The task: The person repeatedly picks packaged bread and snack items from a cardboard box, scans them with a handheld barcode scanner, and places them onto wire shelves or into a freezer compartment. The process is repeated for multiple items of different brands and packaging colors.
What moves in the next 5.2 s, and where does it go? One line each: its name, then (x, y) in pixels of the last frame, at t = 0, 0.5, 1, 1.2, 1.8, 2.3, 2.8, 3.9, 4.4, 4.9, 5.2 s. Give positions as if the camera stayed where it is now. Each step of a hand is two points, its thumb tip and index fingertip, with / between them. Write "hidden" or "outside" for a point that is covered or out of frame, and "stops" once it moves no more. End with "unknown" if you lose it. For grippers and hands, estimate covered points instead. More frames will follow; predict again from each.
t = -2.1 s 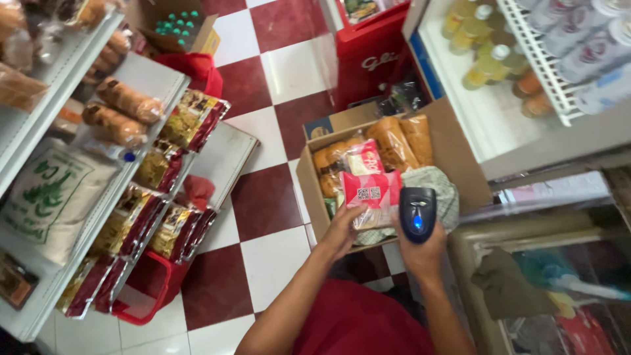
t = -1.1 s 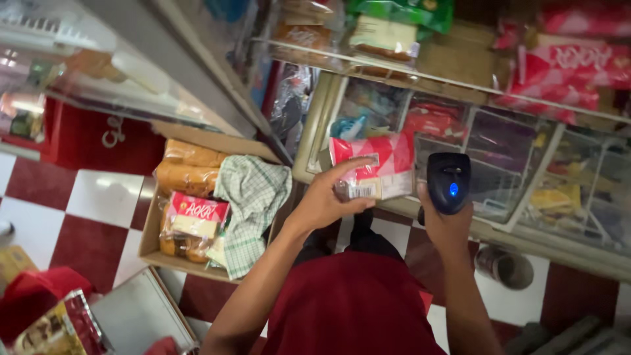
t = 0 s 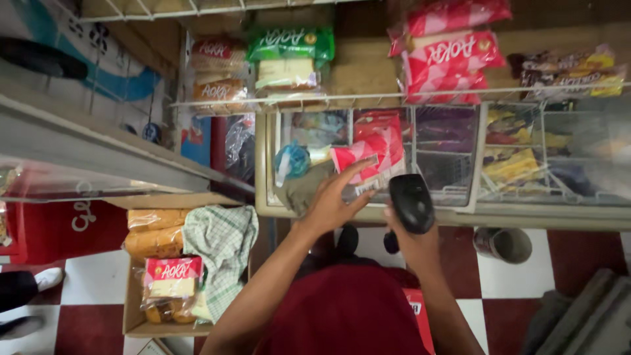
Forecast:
black handheld barcode scanner: (411, 203) (499, 136) (544, 63) (564, 22) outside outside (516, 47) (353, 210) (266, 267) (225, 291) (216, 296)
pink Aoka bread pack: (371, 159) (444, 120) (467, 72) (471, 28) outside outside (468, 5) stops
pink Aoka bread pack: (172, 279) (172, 279) (172, 279) (172, 279) (172, 279) (172, 279) (172, 279) (172, 279) (172, 279) (172, 279) (191, 293)
left hand: (372, 195)/(371, 160) (465, 186)/(463, 124) (468, 92)/(473, 68) (476, 50)/(477, 34) outside outside (444, 31)/(444, 33) (319, 210)/(316, 217) (229, 279)/(192, 275) (195, 312)/(176, 319) (187, 308)/(169, 338)
right hand: (387, 213)/(390, 205) (456, 154)/(478, 128) (526, 66)/(508, 54) (554, 27)/(538, 16) outside outside (480, 53)/(494, 38) (336, 223)/(337, 211) (262, 284)/(262, 267) (228, 305)/(225, 288) (220, 311)/(215, 296)

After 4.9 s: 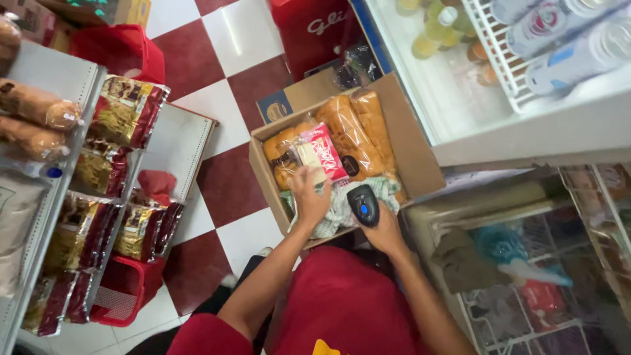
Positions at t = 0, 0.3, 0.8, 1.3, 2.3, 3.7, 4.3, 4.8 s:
black handheld barcode scanner: (363, 205) (355, 199) (367, 185) (388, 176) (464, 234) (509, 307) (559, 333) outside
pink Aoka bread pack: (318, 155) (317, 154) (309, 152) (341, 165) (410, 196) (604, 276) outside outside
left hand: (328, 182)/(318, 169) (318, 167)/(286, 161) (313, 166)/(300, 157) (341, 191)/(350, 174) (388, 204)/(393, 176) (560, 261)/(591, 257) outside outside
right hand: (354, 215)/(365, 203) (346, 210)/(353, 197) (348, 194)/(359, 186) (357, 185)/(379, 165) (431, 226)/(455, 217) (485, 297)/(493, 295) (533, 320)/(540, 320) outside

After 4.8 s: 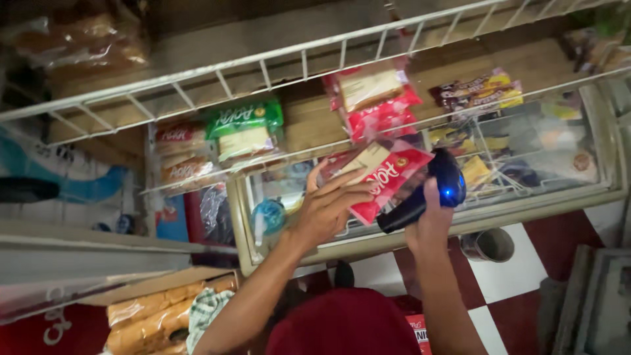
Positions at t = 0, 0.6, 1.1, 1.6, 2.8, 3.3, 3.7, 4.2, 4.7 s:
black handheld barcode scanner: (445, 180) (478, 142) (464, 131) (444, 128) (261, 305) (209, 350) outside outside (188, 354)
pink Aoka bread pack: (381, 177) (412, 129) (404, 120) (398, 114) hidden hidden hidden hidden hidden
green and white checked cloth: (208, 314) (208, 314) hidden hidden outside outside outside outside outside
left hand: (345, 200)/(366, 200) (374, 148)/(392, 135) (388, 156)/(377, 121) (378, 130)/(372, 122) (205, 348)/(191, 350) outside outside outside outside
right hand: (429, 181)/(429, 173) (441, 139)/(465, 135) (434, 130)/(454, 126) (419, 131)/(434, 133) (256, 325)/(266, 304) outside outside outside outside

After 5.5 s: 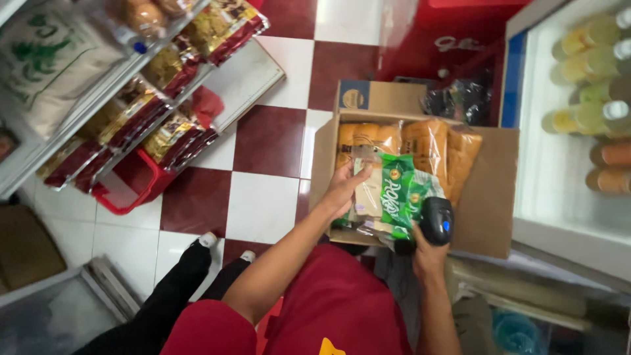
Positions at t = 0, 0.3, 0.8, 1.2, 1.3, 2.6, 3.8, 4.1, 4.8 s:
black handheld barcode scanner: (437, 221) (425, 207) (404, 196) (417, 204) (418, 205) (477, 247) outside outside outside
green Aoka bread pack: (382, 190) (350, 192) (356, 213) (355, 197) (360, 198) (464, 190) outside outside outside
green Aoka bread pack: (414, 202) (395, 197) (391, 209) stops
left hand: (368, 168)/(371, 160) (336, 171)/(345, 171) (348, 190)/(356, 189) (342, 173)/(349, 178) (345, 172)/(353, 177) (422, 210)/(442, 179) outside outside outside
right hand: (411, 225)/(432, 209) (398, 209)/(417, 192) (383, 211)/(394, 195) (392, 213)/(404, 204) (395, 213)/(405, 206) (452, 243)/(466, 249) outside outside outside

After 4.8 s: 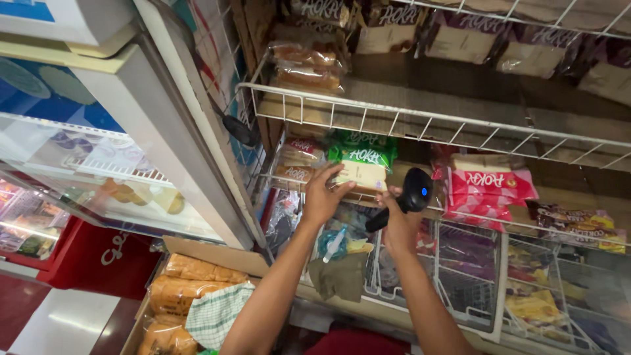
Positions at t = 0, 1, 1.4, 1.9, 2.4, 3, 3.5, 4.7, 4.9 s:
black handheld barcode scanner: (415, 190) (365, 243) (265, 319) (237, 340) (222, 343) (230, 328) (227, 308) (263, 296) (300, 270)
green Aoka bread pack: outside outside outside outside outside outside outside (207, 334) (241, 299)
left hand: (353, 184)/(341, 166) (313, 248)/(314, 246) (227, 342)/(220, 341) outside outside outside outside (228, 338)/(195, 328) (274, 314)/(236, 292)
right hand: (386, 195)/(395, 189) (337, 251)/(339, 244) (257, 341)/(255, 330) outside outside (220, 353)/(217, 328) (209, 339)/(214, 310) (247, 324)/(245, 304) (271, 305)/(284, 271)

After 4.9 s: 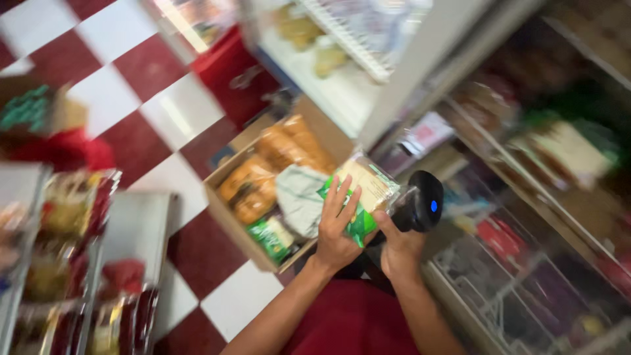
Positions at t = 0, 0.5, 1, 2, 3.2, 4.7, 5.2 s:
black handheld barcode scanner: (423, 201) (598, 216) outside (571, 197) (334, 211) (393, 182) (415, 184)
green Aoka bread pack: (359, 195) (504, 190) (595, 110) (584, 135) stops
green Aoka bread pack: (272, 238) (272, 238) (272, 238) (272, 238) (313, 240) (340, 200) (356, 187)
left hand: (378, 226)/(359, 187) (480, 199)/(509, 177) (578, 119)/(600, 97) (505, 163)/(505, 160) (306, 230)/(306, 219) (331, 203)/(321, 179) (343, 194)/(340, 184)
right hand: (376, 216)/(404, 192) (546, 211)/(568, 201) (609, 156)/outside (527, 187)/(538, 176) (326, 224)/(327, 223) (368, 197)/(375, 183) (391, 190)/(399, 181)

